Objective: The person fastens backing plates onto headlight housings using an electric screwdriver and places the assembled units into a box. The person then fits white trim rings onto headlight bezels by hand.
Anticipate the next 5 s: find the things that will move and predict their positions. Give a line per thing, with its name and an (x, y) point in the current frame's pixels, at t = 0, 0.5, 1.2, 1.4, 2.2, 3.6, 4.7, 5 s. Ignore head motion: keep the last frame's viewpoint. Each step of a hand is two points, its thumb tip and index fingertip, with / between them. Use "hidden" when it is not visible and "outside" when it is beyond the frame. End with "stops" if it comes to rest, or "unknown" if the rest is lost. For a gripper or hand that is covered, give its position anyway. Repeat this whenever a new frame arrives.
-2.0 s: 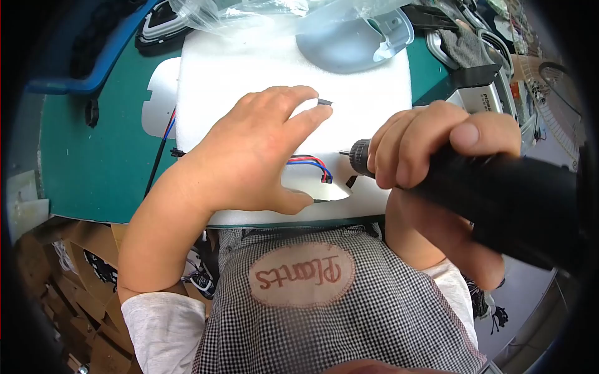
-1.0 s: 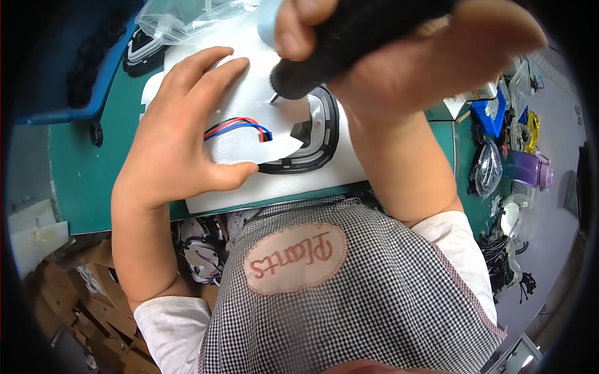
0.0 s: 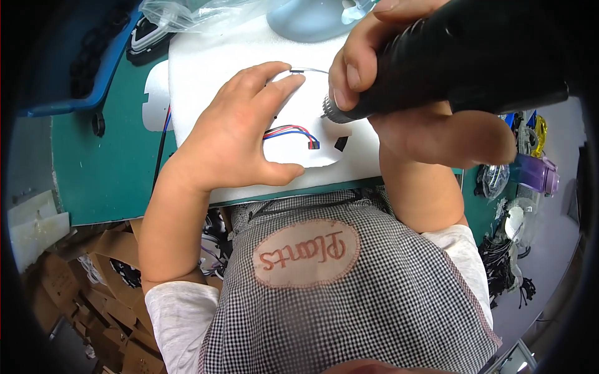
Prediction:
black electric screwdriver: (445, 67) (433, 64) (421, 69) (447, 65) (532, 112) (384, 84) (303, 82) (317, 76)
right hand: (557, 166)/outside (513, 199)/outside (465, 210)/(335, 25) (477, 202)/(370, 32) (556, 160)/(533, 83) (509, 294)/outside (354, 301)/(279, 10) (384, 261)/(265, 18)

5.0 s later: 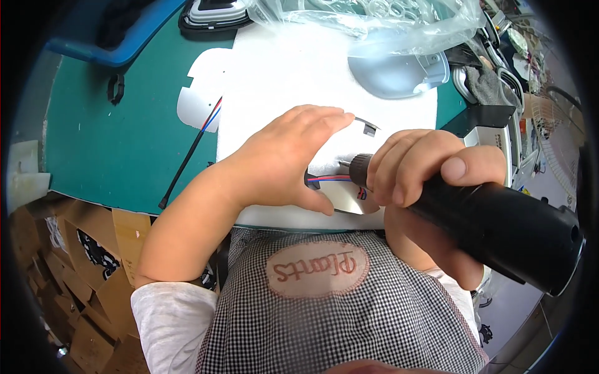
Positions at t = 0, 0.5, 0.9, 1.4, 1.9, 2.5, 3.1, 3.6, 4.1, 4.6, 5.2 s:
black electric screwdriver: (468, 213) (505, 200) (504, 212) (500, 211) (488, 163) (481, 156) (458, 138) (458, 140) (459, 142) (474, 155) hidden
silver backing plate with wires: (342, 164) (343, 163) (343, 159) (325, 177) (129, 255) (187, 250) hidden hidden hidden hidden hidden
black headlight housing: (342, 166) (342, 166) (344, 162) (331, 158) (142, 251) (189, 253) hidden hidden hidden hidden hidden
black headlight housing: (213, 13) (213, 13) (213, 13) (213, 13) (213, 13) (213, 13) (213, 13) (190, 19) (329, 150) (354, 162) (354, 162)
left hand: (321, 203)/(350, 117) (319, 201)/(346, 112) (331, 205)/(338, 107) (304, 225)/(332, 148) (143, 285)/(120, 257) (140, 222)/(133, 229) (175, 48)/(180, 28) (181, 48)/(176, 29) (313, 184)/(317, 159) (360, 149)/(374, 117) (319, 1)/outside
right hand: (455, 303)/(467, 163) (533, 258)/(535, 165) (523, 264)/(526, 183) (521, 252)/(522, 182) (524, 187)/(508, 138) (518, 178)/(498, 135) (487, 146)/(455, 114) (487, 145)/(454, 115) (492, 149)/(459, 117) (503, 167)/(474, 126) unknown

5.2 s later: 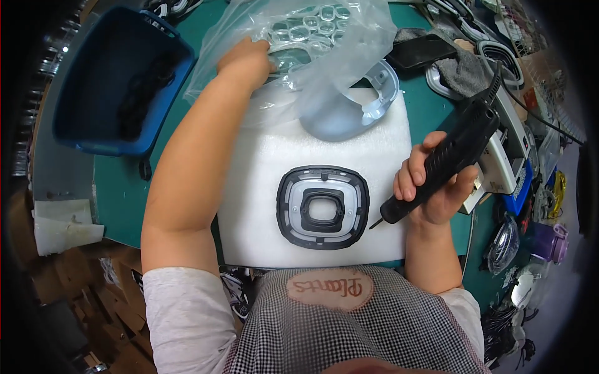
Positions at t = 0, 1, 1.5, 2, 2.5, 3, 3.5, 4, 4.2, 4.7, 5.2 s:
small black lens retainer ring: hidden hidden hidden hidden hidden hidden hidden hidden hidden (171, 79) (202, 150)
left hand: (273, 63)/(266, 51) (313, 206)/(310, 202) (320, 215)/(320, 205) (317, 240)/(324, 213) (315, 239)/(324, 211) (212, 162)/(209, 144) (162, 188)/(152, 178) (141, 161)/(134, 156) (148, 125)/(141, 115) (172, 85)/(170, 79) (174, 140)/(192, 153)

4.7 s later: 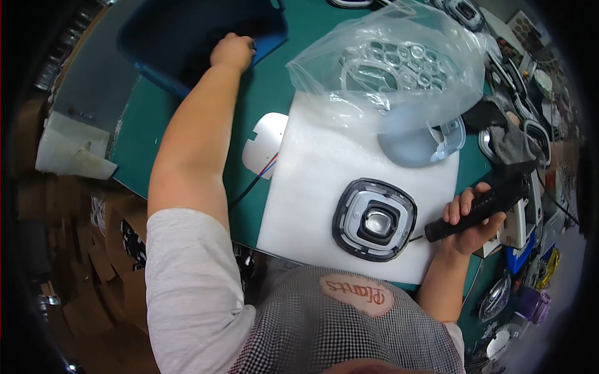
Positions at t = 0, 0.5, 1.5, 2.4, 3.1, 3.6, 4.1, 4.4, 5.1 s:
black electric screwdriver: (478, 207) (476, 205) (469, 210) (446, 186) stops
small black lens retainer ring: (251, 45) (309, 123) (382, 220) (384, 221) (384, 222) (385, 224) (380, 223) stops
left hand: (250, 52)/(249, 45) (292, 99)/(294, 121) (359, 229)/(367, 225) (367, 226)/(367, 220) (365, 225)/(367, 222) (358, 222)/(368, 220) (353, 228)/(363, 226) (352, 228)/(363, 226) (360, 231)/(380, 208)
right hand: (505, 219)/(479, 182) (508, 215)/(478, 177) (511, 208)/(481, 182) (443, 175)/(460, 156) (377, 243)/(401, 204) (379, 242)/(402, 206) unknown

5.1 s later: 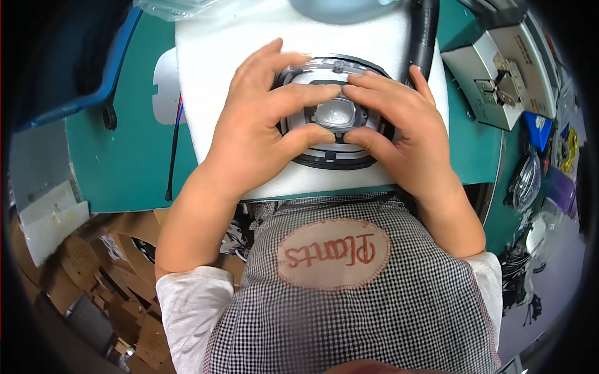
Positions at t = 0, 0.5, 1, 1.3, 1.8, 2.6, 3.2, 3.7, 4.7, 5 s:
silver backing plate with wires: (168, 87) (168, 87) (168, 87) (183, 71) (133, 96) (332, 148) outside outside (219, 49) (219, 49)
assembled black headlight bezel with lens: hidden hidden hidden hidden (244, 266) (244, 266) (244, 266) (244, 266) (195, 304) (162, 299)
white trim ring: hidden hidden hidden hidden (239, 266) (239, 266) (239, 266) (239, 266) (191, 304) (155, 295)
left hand: (317, 133)/(329, 90) (316, 128)/(332, 88) (187, 89)/(150, 74) (195, 94)/(160, 91) (134, 108)/(117, 115) (345, 220)/(218, 161) (217, 257)/(150, 251) (242, 260)/(240, 262) (193, 295)/(196, 290) (157, 271)/(151, 256)
right hand: (356, 136)/(349, 91) (358, 131)/(356, 93) (438, 66)/(449, 41) (440, 54)/(444, 34) (463, 26)/(461, 6) (389, 85)/(384, 38) outside outside outside (255, 223)/(209, 172)

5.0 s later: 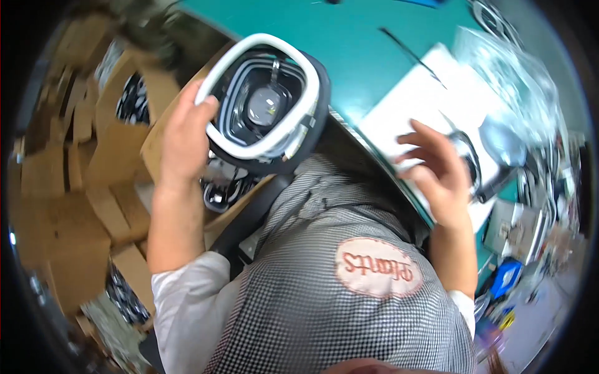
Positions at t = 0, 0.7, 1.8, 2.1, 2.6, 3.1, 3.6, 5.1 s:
assembled black headlight bezel with lens: (268, 110) (449, 127) (439, 137) (440, 138) (471, 129) (463, 182) (456, 165) (452, 183)
white trim ring: (259, 96) (449, 104) (465, 164) (458, 143) (445, 163) (436, 182) (460, 176) (452, 192)
left hand: (208, 98)/(218, 83) (385, 61)/(382, 54) (445, 119)/(441, 101) (416, 62)/(413, 59) (430, 127)/(418, 99) (430, 147)/(433, 136) (456, 121)/(446, 105) (457, 167)/(455, 148)
right hand: (410, 170)/(417, 118) (453, 163)/(448, 129) (470, 173)/(452, 142) (473, 168)/(458, 138) (459, 185)/(487, 144) (471, 204)/(475, 146) (505, 186)/(475, 140) (488, 217)/(470, 165)

